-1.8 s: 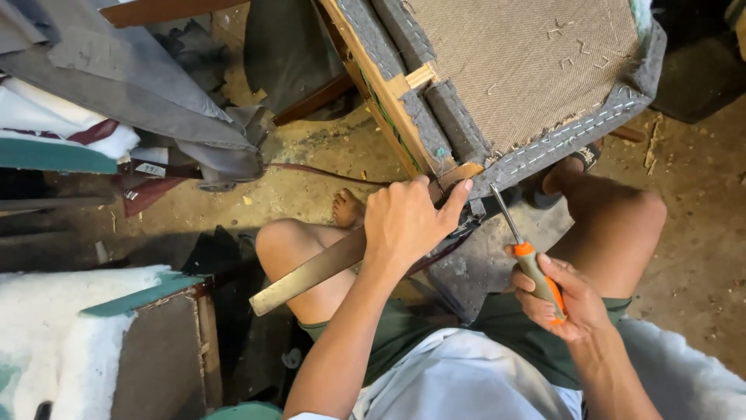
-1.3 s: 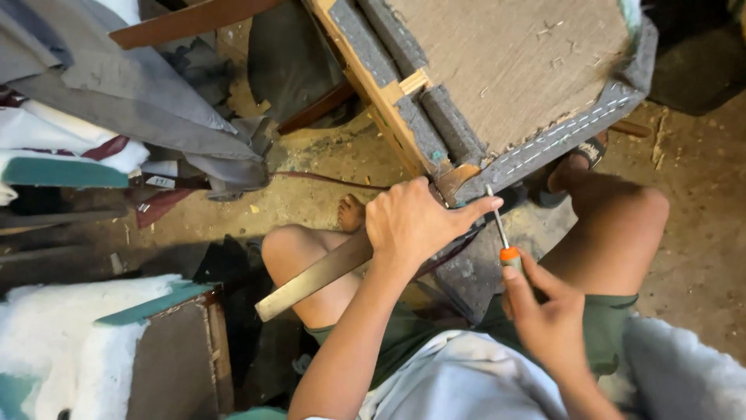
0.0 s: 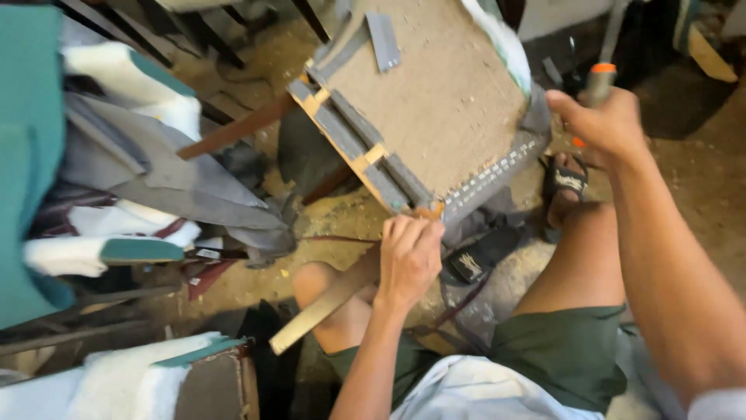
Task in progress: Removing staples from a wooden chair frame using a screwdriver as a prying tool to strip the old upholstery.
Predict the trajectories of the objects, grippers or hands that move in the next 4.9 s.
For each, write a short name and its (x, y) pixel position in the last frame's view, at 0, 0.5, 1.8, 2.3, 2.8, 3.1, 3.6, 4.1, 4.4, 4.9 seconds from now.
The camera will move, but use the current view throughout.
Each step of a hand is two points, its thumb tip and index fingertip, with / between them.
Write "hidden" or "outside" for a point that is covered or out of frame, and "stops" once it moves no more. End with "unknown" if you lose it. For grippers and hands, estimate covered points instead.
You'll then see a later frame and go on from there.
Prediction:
screwdriver with orange and grey handle: (603, 70) (556, 82) (588, 315) (590, 319) (572, 320) (540, 289) (546, 276) (570, 276) (567, 298) (542, 289)
wooden chair frame with burlap back: (414, 128) (406, 130) (398, 163) stops
left hand: (435, 225)/(439, 226) (332, 263)/(329, 283) unknown
right hand: (552, 94)/(580, 111) (518, 103)/(541, 120) (563, 327)/(572, 341) (635, 338)/(652, 342) (560, 354)/(578, 324) (545, 320)/(550, 291) (555, 302)/(559, 269) (586, 290)/(572, 271) (572, 306)/(563, 301) (551, 287)/(539, 306)

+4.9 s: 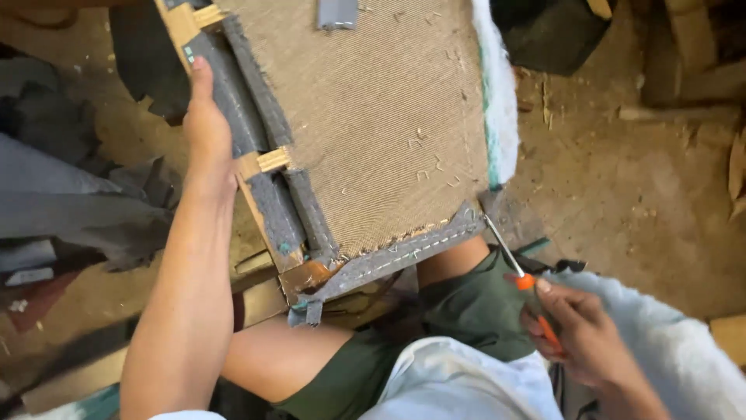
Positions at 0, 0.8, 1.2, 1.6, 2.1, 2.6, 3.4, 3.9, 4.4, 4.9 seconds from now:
screwdriver with orange and grey handle: (526, 282) (495, 261) (475, 237) (612, 295) (539, 281) (540, 278) (515, 275) (487, 280) (579, 276) (532, 279)
left hand: (198, 61)/(202, 73) (194, 64)/(199, 64) (193, 62)/(198, 58) (195, 63)/(237, 83) (195, 66)/(206, 77) (201, 68)/(221, 67) (196, 69)/(201, 68) (197, 63)/(199, 69) (198, 67)/(200, 70) (199, 68)/(205, 65)
right hand: (537, 282)/(522, 301) (497, 266)/(479, 276) (473, 232)/(468, 250) (605, 304)/(580, 299) (558, 301)/(546, 264) (550, 299)/(541, 264) (524, 267)/(517, 300) (492, 276)/(497, 316) (557, 276)/(554, 300) (552, 301)/(548, 273)

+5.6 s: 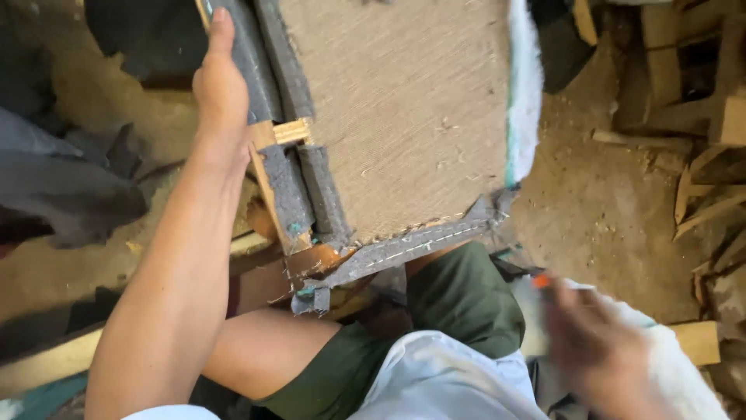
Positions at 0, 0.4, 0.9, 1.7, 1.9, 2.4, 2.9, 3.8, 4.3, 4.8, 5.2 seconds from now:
screwdriver with orange and grey handle: (542, 281) (497, 280) (477, 268) (545, 283) (542, 277) (580, 272) (543, 275) (504, 276) (544, 286) (553, 275) (494, 278)
left hand: (219, 17)/(228, 37) (224, 16)/(237, 35) (219, 20)/(215, 23) (216, 21)/(218, 34) (218, 18)/(219, 45) (224, 20)/(221, 29) (218, 21)/(220, 33) (218, 17)/(221, 42) (223, 16)/(268, 28) (219, 16)/(221, 43) (225, 18)/(251, 33)
right hand: (557, 297)/(553, 277) (496, 289)/(507, 272) (489, 276)/(468, 267) (555, 299)/(554, 268) (554, 292)/(546, 267) (583, 271)/(563, 289) (560, 299)/(550, 262) (511, 289)/(499, 270) (553, 296)/(553, 308) (560, 293)/(554, 254) (510, 286)/(482, 274)

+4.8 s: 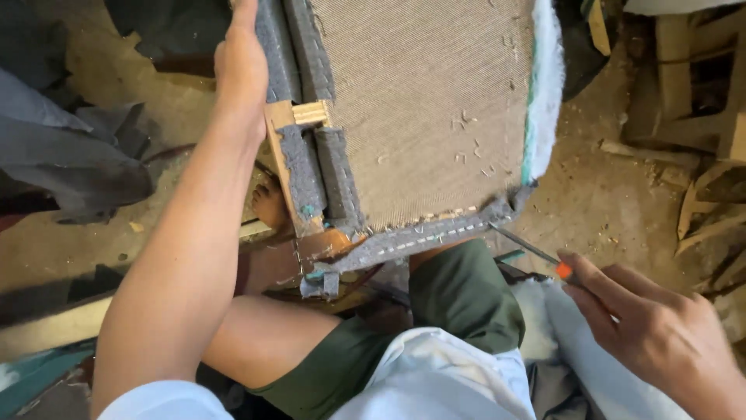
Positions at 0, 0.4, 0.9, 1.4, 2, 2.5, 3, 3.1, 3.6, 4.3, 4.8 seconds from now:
screwdriver with orange and grey handle: (564, 271) (500, 275) (507, 267) (577, 265) (562, 270) (514, 282) (617, 242) (572, 261) (547, 276) (524, 291) (485, 275)
left hand: outside/(242, 19) outside/(273, 10) outside/(281, 21) (245, 0)/(256, 9) outside/(240, 9) (237, 14)/outside (246, 11)/outside outside/(275, 9) (242, 0)/(242, 12) outside/(263, 29) outside/(247, 22)
right hand: (570, 290)/(566, 250) (516, 283)/(488, 270) (523, 271)/(504, 295) (589, 301)/(574, 290) (582, 291)/(572, 264) (518, 298)/(522, 276) (605, 295)/(595, 296) (585, 278)/(585, 252) (562, 295)/(559, 266) (529, 309)/(536, 288) (493, 286)/(469, 275)

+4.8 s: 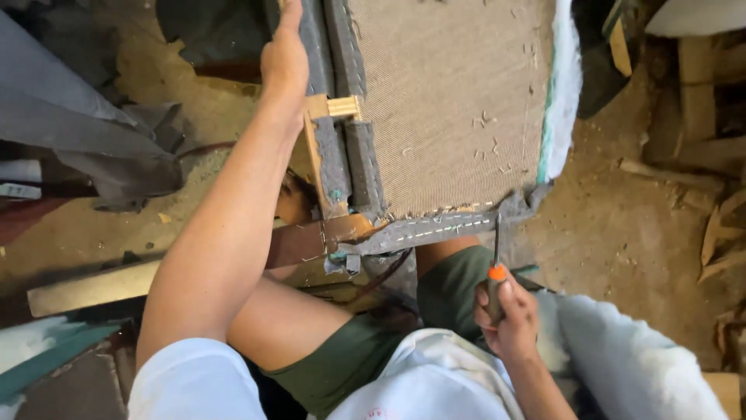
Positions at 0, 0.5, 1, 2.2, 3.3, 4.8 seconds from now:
screwdriver with orange and grey handle: (498, 273) (550, 278) (530, 279) (572, 246) (440, 288) (504, 282)
left hand: outside/(291, 24) (293, 5)/(297, 26) outside outside/(285, 17) (295, 4)/(327, 19) (292, 2)/(290, 15)
right hand: (505, 283)/(482, 274) (556, 294)/(563, 269) (540, 301)/(541, 272) (588, 268)/(580, 247) (450, 281)/(430, 295) (514, 292)/(495, 280)

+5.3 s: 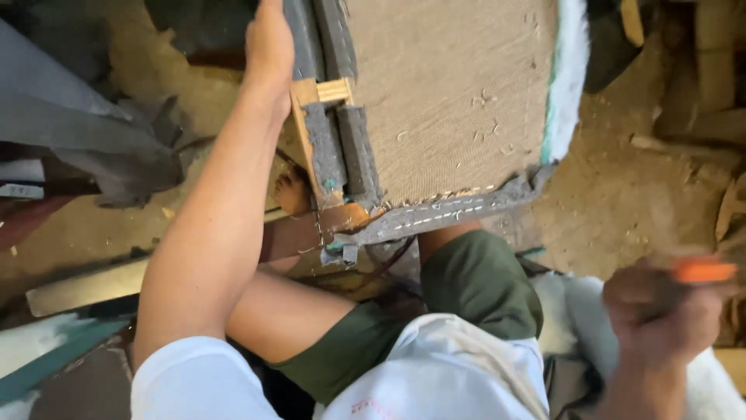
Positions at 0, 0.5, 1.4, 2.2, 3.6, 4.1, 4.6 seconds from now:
screwdriver with orange and grey handle: (699, 271) (548, 253) (492, 255) (557, 254) (503, 265) (487, 265) (491, 265)
left hand: outside/(275, 0) outside/(273, 6) (274, 8)/(300, 33) (258, 6)/(265, 29) outside outside outside
right hand: (688, 282)/(667, 248) (555, 267)/(557, 247) (517, 264)/(497, 255) (574, 279)/(561, 240) (512, 280)/(506, 255) (501, 276)/(472, 273) (485, 260)/(487, 290)

